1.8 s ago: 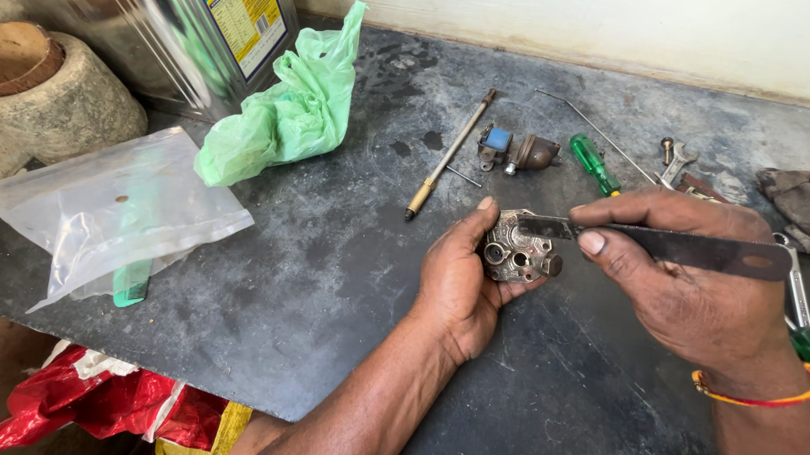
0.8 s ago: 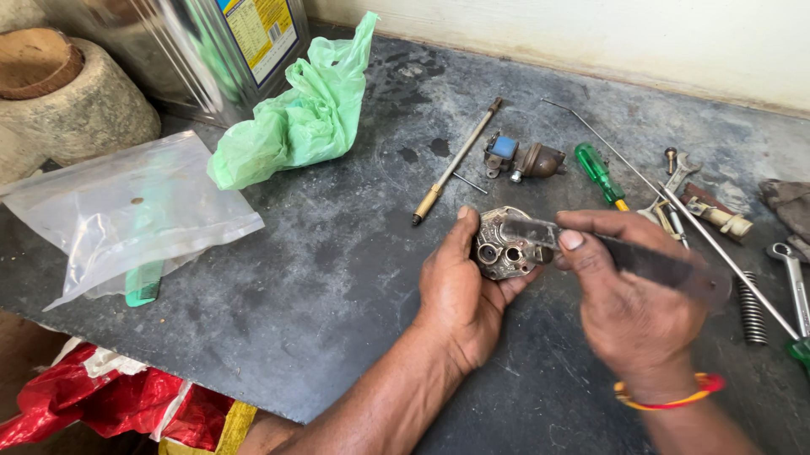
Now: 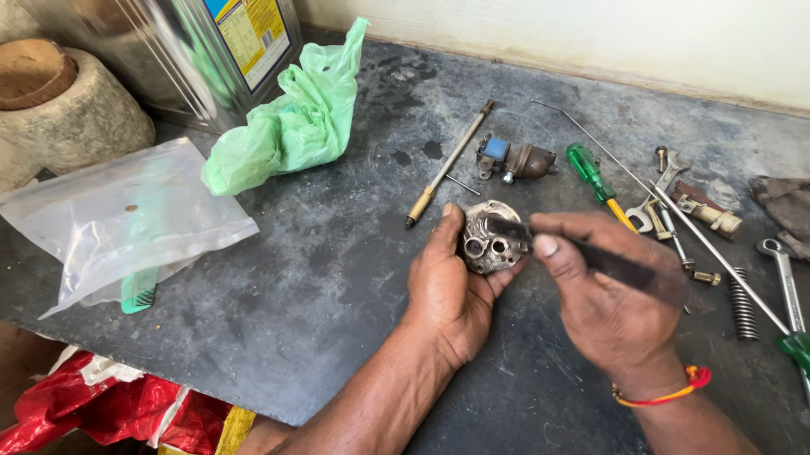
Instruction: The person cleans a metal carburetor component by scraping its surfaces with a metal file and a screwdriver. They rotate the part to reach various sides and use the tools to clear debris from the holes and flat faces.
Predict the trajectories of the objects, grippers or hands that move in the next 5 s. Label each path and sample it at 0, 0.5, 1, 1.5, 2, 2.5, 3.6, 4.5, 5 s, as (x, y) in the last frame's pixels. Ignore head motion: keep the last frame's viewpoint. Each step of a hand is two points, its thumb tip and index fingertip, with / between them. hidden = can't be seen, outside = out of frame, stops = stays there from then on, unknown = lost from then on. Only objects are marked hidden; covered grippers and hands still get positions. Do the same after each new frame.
flat metal hacksaw blade scraper: (590, 257) (633, 244) (603, 280) (597, 280) (599, 251) (615, 246) (583, 250) (574, 253) (665, 221)
left hand: (447, 210)/(489, 214) (462, 209)/(478, 211) (468, 204)/(487, 217) (476, 207)/(490, 231) (474, 207)/(482, 228) (481, 219)/(486, 231) (497, 222)/(489, 228) (502, 222)/(480, 212) (503, 225)/(479, 211)
right hand: (541, 236)/(545, 223) (564, 232)/(570, 211) (546, 282)/(539, 261) (544, 280)/(534, 259) (551, 250)/(551, 234) (562, 238)/(559, 218) (541, 243)/(533, 226) (542, 244)/(532, 228) (603, 209)/(598, 201)

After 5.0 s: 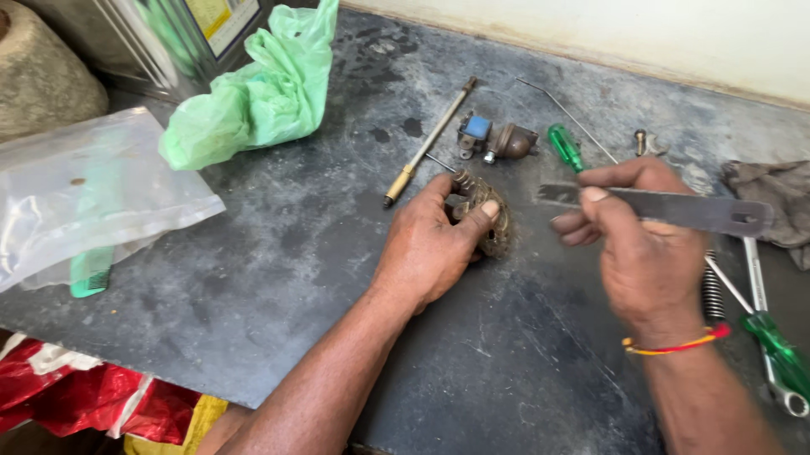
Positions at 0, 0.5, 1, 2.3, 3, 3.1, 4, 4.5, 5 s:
flat metal hacksaw blade scraper: (656, 206) (585, 237) (567, 246) (597, 235) (597, 237) (596, 235) (599, 232) (569, 257) (569, 250)
left hand: (492, 209)/(467, 195) (492, 206)/(473, 202) (492, 200)/(479, 204) (508, 205)/(476, 190) (504, 206)/(475, 204) stops
right hand: (594, 194)/(589, 185) (538, 225)/(528, 216) (535, 225)/(524, 216) (534, 221)/(523, 216) (528, 223)/(524, 217) (527, 224)/(524, 217) (523, 230)/(526, 218) (514, 226)/(514, 218) (516, 227)/(518, 224)

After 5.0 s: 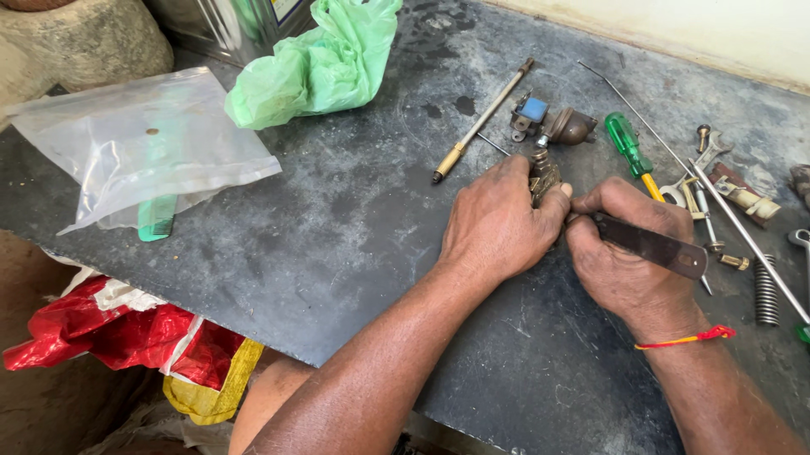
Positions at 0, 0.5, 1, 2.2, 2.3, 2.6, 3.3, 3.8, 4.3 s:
metal carburetor body: (547, 186) (549, 186) (549, 197) (543, 208) (543, 206) (542, 203) (545, 208) stops
flat metal hacksaw blade scraper: (635, 239) (673, 226) (700, 214) (699, 216) (693, 216) (681, 218) (657, 224) (654, 230) (650, 233)
left hand: (566, 191)/(527, 185) (566, 191)/(528, 190) (559, 185)/(526, 184) (552, 179)/(514, 185) (551, 178)/(514, 176) (554, 173)/(530, 162) (542, 165)/(525, 164) stops
right hand: (579, 211)/(581, 208) (583, 212)/(584, 207) (628, 196)/(634, 184) (621, 195)/(622, 182) (615, 195)/(618, 182) (595, 206)/(601, 190) (580, 221)/(580, 202) stops

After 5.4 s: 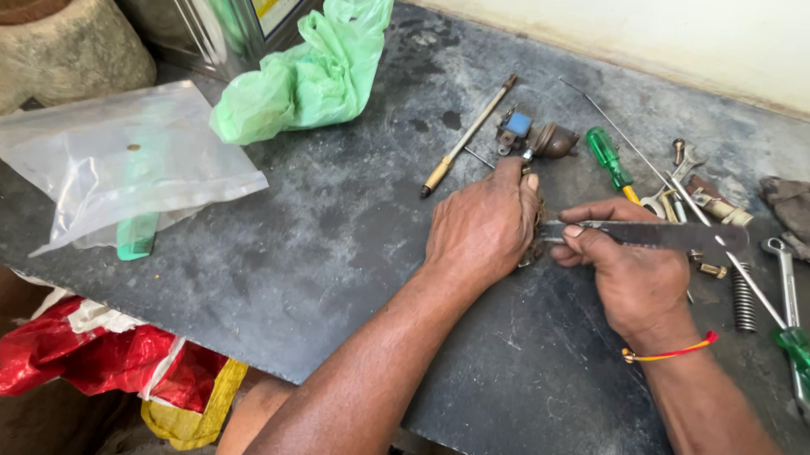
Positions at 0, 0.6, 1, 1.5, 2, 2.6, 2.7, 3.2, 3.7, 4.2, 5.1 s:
metal carburetor body: (534, 220) (535, 218) (544, 207) (544, 204) stops
flat metal hacksaw blade scraper: (643, 235) (637, 240) (655, 227) (684, 224) (642, 236) (635, 241) (636, 237) (640, 233) (642, 226) (660, 223) (646, 213)
left hand: (536, 180)/(516, 172) (536, 178)/(512, 176) (539, 183)/(525, 154) (542, 255)/(531, 150) stops
right hand: (573, 229)/(567, 215) (567, 233)/(564, 218) (580, 216)/(584, 200) (599, 208)/(608, 192) (573, 222)/(571, 207) (566, 228)/(567, 213) (571, 219)/(572, 208) (568, 223)/(572, 208) (572, 215)/(573, 204) (577, 218)/(583, 204) (572, 214)/(573, 205)

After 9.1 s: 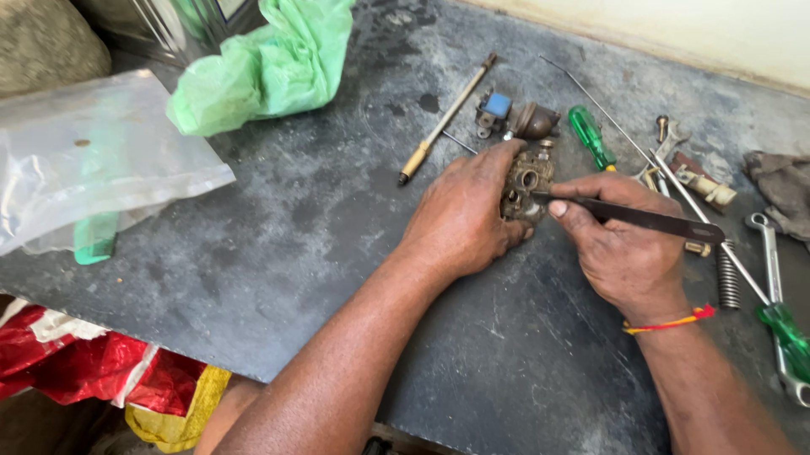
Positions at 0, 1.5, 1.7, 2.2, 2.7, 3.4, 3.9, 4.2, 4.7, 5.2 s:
flat metal hacksaw blade scraper: (626, 215) (642, 208) (640, 202) (628, 206) (628, 212) (666, 213) (670, 168) (672, 159) (647, 148) (626, 157)
right hand: (556, 208)/(557, 195) (557, 207)/(564, 194) (561, 201)/(571, 191) (552, 204)/(559, 192) (554, 199)/(558, 184) (583, 197)/(581, 186) (586, 184)/(597, 171) (582, 186)/(595, 170) (583, 183)/(597, 173) (569, 189)/(583, 170)

